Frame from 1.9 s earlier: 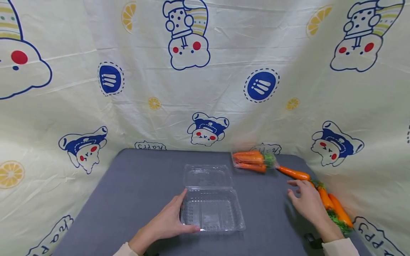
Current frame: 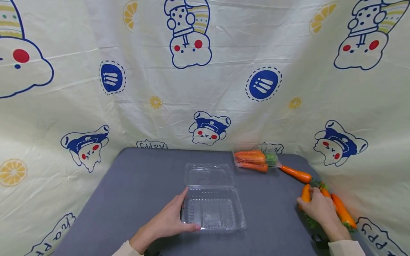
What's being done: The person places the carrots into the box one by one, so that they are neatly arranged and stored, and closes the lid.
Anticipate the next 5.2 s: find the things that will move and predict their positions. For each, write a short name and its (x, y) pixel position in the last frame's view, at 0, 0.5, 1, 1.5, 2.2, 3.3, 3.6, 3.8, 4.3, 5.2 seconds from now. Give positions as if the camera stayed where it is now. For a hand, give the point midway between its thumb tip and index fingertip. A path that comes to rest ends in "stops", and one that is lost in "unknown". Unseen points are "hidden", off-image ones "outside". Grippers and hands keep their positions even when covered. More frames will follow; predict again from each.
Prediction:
yellow-orange toy carrot: (306, 194) (294, 197) (278, 189) (257, 179) (222, 192) (210, 223) (211, 223) stops
right hand: (310, 194) (302, 193) (286, 186) (263, 177) (228, 193) (222, 220) (223, 215) (226, 210) (242, 197) (290, 174)

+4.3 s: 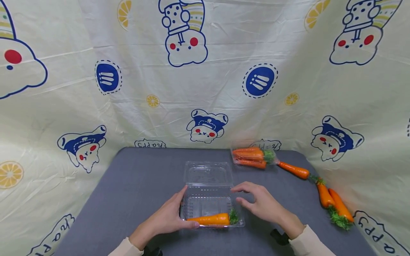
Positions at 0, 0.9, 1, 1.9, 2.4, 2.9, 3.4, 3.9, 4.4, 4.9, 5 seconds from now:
red-orange toy carrot: (295, 171) (295, 171) (291, 169) (289, 170) (289, 169) (290, 167) (289, 164) (284, 160) (270, 159) (258, 158) (256, 158)
right hand: (240, 194) (288, 170) (292, 170) (295, 172) (297, 172) (297, 170) (297, 167) (292, 166) (279, 166) (266, 165) (265, 165)

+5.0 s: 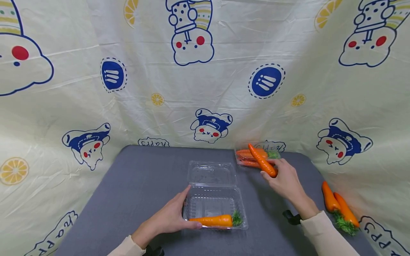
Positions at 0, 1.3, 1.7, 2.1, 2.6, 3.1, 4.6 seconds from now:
red-orange toy carrot: (263, 161) (229, 170) (223, 175) (218, 184) (214, 196) (211, 204) (212, 210)
right hand: (269, 166) (238, 177) (231, 182) (226, 190) (222, 200) (220, 206) (226, 197)

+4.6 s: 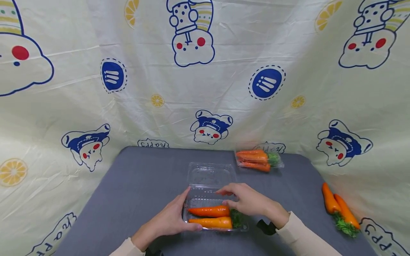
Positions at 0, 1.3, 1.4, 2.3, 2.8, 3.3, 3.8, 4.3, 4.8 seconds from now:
orange toy carrot: (330, 200) (330, 200) (330, 200) (328, 197) (327, 197) (318, 197) (303, 197) (287, 196) (278, 194)
orange toy carrot: (346, 212) (346, 212) (346, 212) hidden hidden hidden hidden (331, 208) (326, 210)
right hand: (226, 198) (292, 184) (298, 184) (326, 198) (326, 199) (321, 199) (306, 197) (291, 193) (282, 191)

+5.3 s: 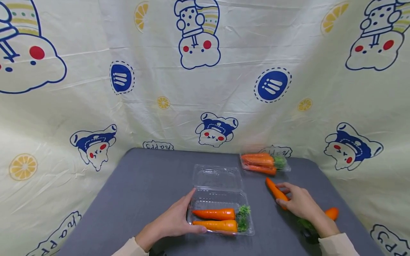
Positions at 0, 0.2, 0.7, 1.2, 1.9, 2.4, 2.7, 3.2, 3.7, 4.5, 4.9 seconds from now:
orange toy carrot: (277, 194) (272, 191) (262, 184) (257, 177) (253, 173) (247, 171) (246, 169) (237, 165) (226, 165) (218, 191) (217, 196)
orange toy carrot: (331, 214) (327, 214) (308, 218) (296, 217) (279, 215) (275, 218) (274, 214) (272, 213) (267, 211) (286, 210) (286, 210)
right hand: (281, 192) (276, 190) (267, 183) (263, 178) (258, 175) (256, 174) (255, 174) (245, 169) (233, 171) (228, 195) (229, 200)

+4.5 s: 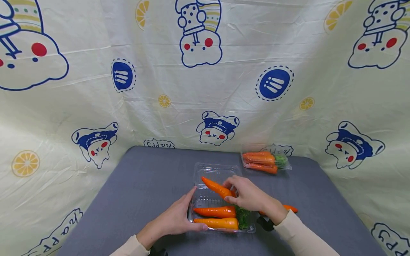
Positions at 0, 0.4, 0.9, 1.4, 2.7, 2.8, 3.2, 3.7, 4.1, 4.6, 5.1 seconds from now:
orange toy carrot: (219, 189) (218, 195) (217, 198) stops
orange toy carrot: (286, 208) (286, 208) (286, 208) (286, 208) (286, 208) (286, 208) (286, 208) (286, 208) (273, 209) (273, 204) (271, 199)
right hand: (229, 194) (230, 198) (230, 199) (232, 200) (247, 192) (250, 192) (264, 194) (272, 199) (273, 202) (273, 197) (271, 194)

